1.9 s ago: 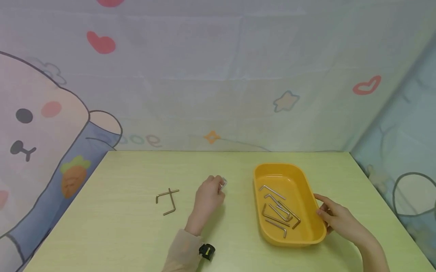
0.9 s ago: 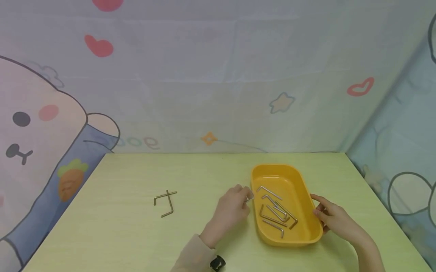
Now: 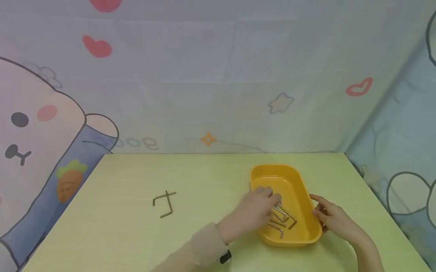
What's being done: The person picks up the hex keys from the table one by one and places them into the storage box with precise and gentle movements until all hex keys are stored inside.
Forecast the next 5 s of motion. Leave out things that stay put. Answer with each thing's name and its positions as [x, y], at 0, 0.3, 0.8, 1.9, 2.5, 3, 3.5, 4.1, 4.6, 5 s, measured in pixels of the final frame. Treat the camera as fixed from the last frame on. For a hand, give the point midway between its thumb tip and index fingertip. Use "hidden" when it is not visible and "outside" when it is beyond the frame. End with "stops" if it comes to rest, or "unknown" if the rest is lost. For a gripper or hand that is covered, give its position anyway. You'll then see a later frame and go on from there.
silver hex key: [279, 204] [290, 213] [299, 225] [297, 236] [296, 238] [293, 237] stops
left hand: [267, 203] [279, 211] [290, 221] [289, 230] [289, 230] [289, 222] [284, 209] [272, 197] [255, 190] [237, 184]

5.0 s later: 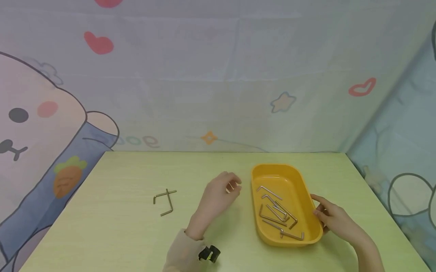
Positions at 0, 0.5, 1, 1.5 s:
left hand: [238, 183] [216, 180] [199, 178] [187, 178]

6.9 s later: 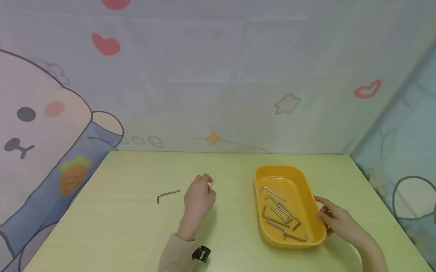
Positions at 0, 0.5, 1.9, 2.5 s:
brass-toned hex key: hidden [228, 183] [281, 187] [290, 198]

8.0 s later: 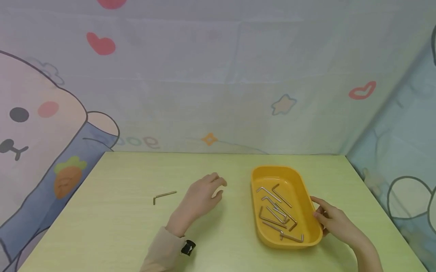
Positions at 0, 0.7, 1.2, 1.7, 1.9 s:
left hand: [222, 186] [201, 183] [190, 182] [180, 181] [178, 182]

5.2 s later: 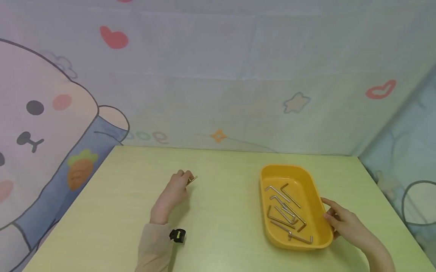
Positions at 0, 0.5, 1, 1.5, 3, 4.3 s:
brass-toned hex key: hidden [212, 184] [243, 191] [262, 192] hidden hidden

